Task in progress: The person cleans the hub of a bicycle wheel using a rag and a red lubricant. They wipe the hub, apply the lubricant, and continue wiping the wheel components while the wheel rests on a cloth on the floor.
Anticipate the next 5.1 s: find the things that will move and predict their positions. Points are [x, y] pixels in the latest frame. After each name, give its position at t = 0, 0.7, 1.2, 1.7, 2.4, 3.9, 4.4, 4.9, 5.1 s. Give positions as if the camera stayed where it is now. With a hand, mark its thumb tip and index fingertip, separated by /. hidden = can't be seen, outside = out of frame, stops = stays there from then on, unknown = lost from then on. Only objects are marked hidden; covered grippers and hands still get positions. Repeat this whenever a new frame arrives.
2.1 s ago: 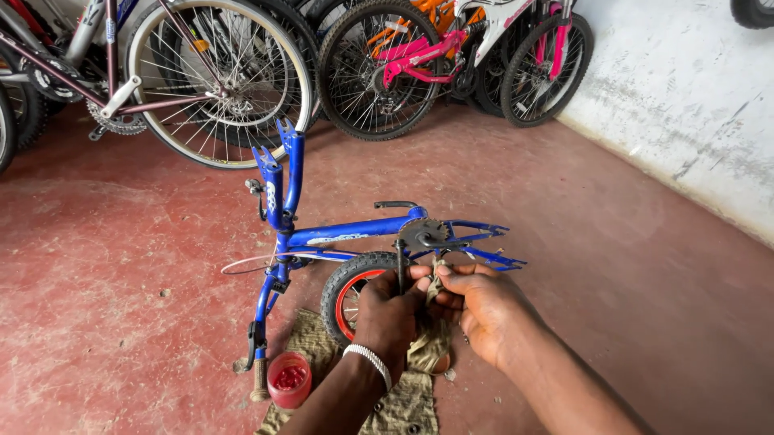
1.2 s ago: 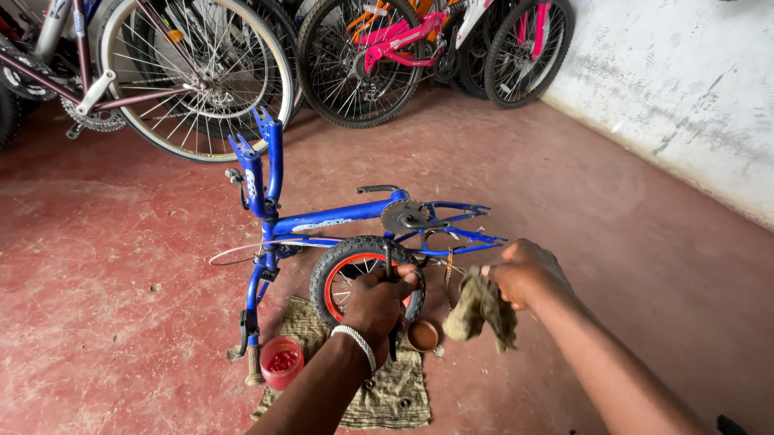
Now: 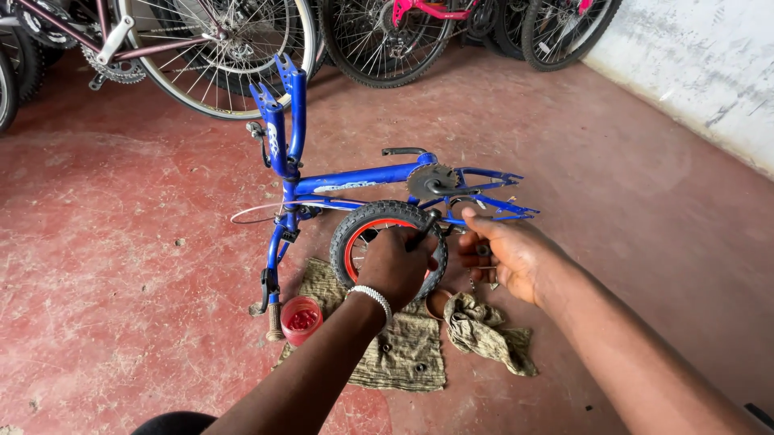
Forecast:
dirty beige rag: [489, 332] [489, 332] [489, 332] [489, 332] [489, 332] [489, 332] [489, 332] [489, 332] [498, 247]
dark metal axle rod: [417, 238] [427, 255] [440, 252] [440, 248] [447, 249] [438, 237] [453, 249] [450, 234] [450, 233]
small metal cone nut: [435, 215] [450, 239] [460, 236] [461, 239] [472, 230] [486, 217] hidden hidden hidden
left hand: [429, 248]/[436, 255] [430, 264]/[436, 270] [434, 265]/[444, 255] [437, 261]/[431, 256] [450, 267]/[441, 255] [429, 236]/[435, 256] [462, 260]/[458, 265] [448, 246]/[460, 255] [444, 249]/[442, 247]
right hand: [461, 218]/[460, 240] [452, 231]/[450, 235] [462, 247]/[452, 222] [458, 232]/[459, 236] [471, 222]/[470, 227] [489, 205]/[481, 205] [470, 245]/[469, 262] [485, 271]/[498, 265] [508, 247]/[509, 254]

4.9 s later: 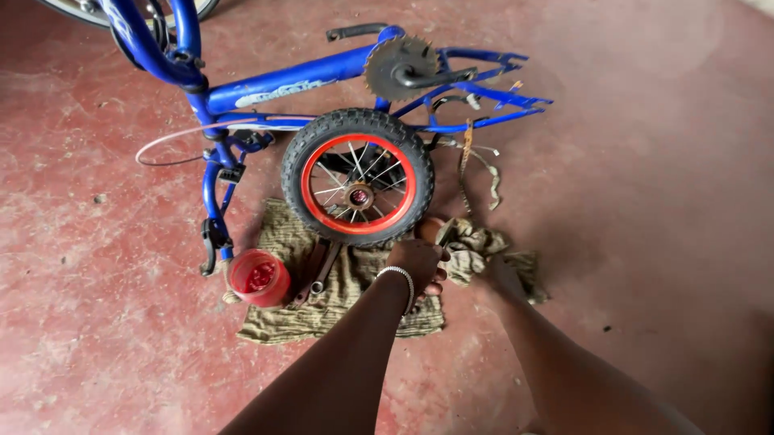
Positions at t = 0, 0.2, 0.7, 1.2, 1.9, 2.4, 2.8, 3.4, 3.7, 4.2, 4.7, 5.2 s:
dirty beige rag: [481, 251] [486, 253] [471, 277] [400, 309] [389, 306] [427, 270] [392, 296] [412, 300] [412, 271] [412, 270] [395, 285] [436, 300]
dark metal axle rod: [440, 239] [440, 238] [438, 234] hidden hidden hidden hidden [404, 213] [377, 228] [372, 222] [379, 230] [369, 218]
left hand: [438, 251]/[450, 260] [435, 254]/[432, 253] [430, 237]/[434, 232] [412, 247]/[412, 241] [386, 240]/[396, 249] [398, 226]/[390, 228] [422, 250]/[426, 241] [437, 239]/[429, 234] [418, 226]/[407, 216] [409, 216]/[403, 210] [413, 214]/[414, 210] [399, 213]/[406, 212]
right hand: [476, 276]/[489, 270] [498, 252]/[499, 259] [487, 231]/[497, 245] [432, 228]/[428, 223] [428, 216]/[428, 234] [457, 214]/[457, 236] [425, 233]/[422, 243] [438, 222]/[431, 231] [440, 218]/[441, 225] [446, 213]/[451, 225] [434, 198]/[426, 194] [439, 216]/[450, 230]

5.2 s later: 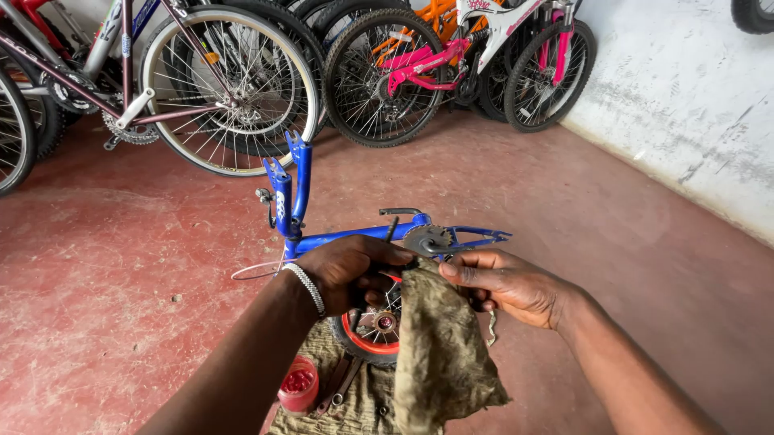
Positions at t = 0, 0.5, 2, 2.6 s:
dirty beige rag: [440, 348] [421, 316] [432, 305] [409, 332]
dark metal axle rod: [375, 268] [371, 275] [374, 286] [372, 289]
left hand: [403, 263]/[409, 261] [407, 266]/[405, 262] [416, 241]/[411, 259] [419, 247]/[406, 268]
right hand: [441, 266]/[451, 279] [434, 268]/[440, 279] [431, 254]/[428, 245] [419, 270]/[414, 260]

